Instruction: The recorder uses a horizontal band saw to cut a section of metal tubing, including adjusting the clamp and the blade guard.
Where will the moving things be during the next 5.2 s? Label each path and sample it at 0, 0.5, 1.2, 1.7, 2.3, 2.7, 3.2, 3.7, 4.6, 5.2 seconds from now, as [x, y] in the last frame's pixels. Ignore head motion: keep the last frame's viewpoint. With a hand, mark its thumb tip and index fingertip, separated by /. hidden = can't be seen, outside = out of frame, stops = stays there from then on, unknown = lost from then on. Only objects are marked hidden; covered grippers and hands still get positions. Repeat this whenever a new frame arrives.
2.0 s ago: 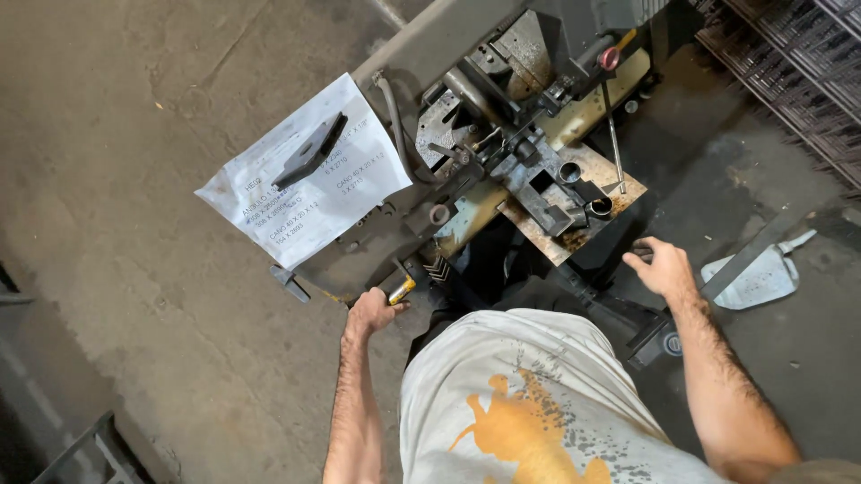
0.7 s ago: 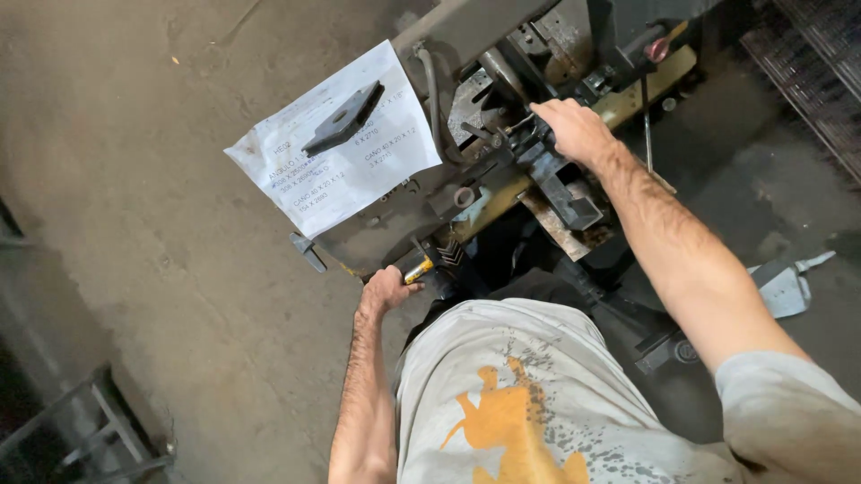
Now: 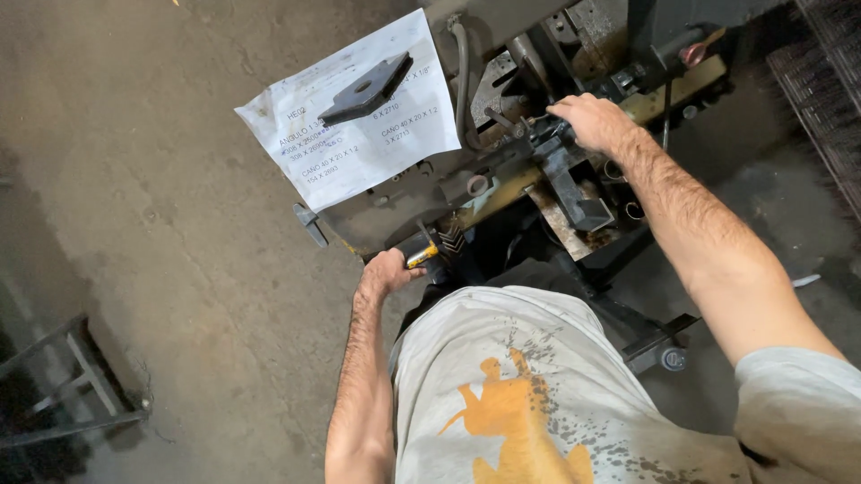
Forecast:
right hand: [581, 131]/[551, 109] [604, 136]/[581, 105] [585, 227]/[602, 191] [586, 230]/[610, 183] [588, 215]/[618, 197] [585, 226]/[616, 194] [589, 226]/[617, 191] stops

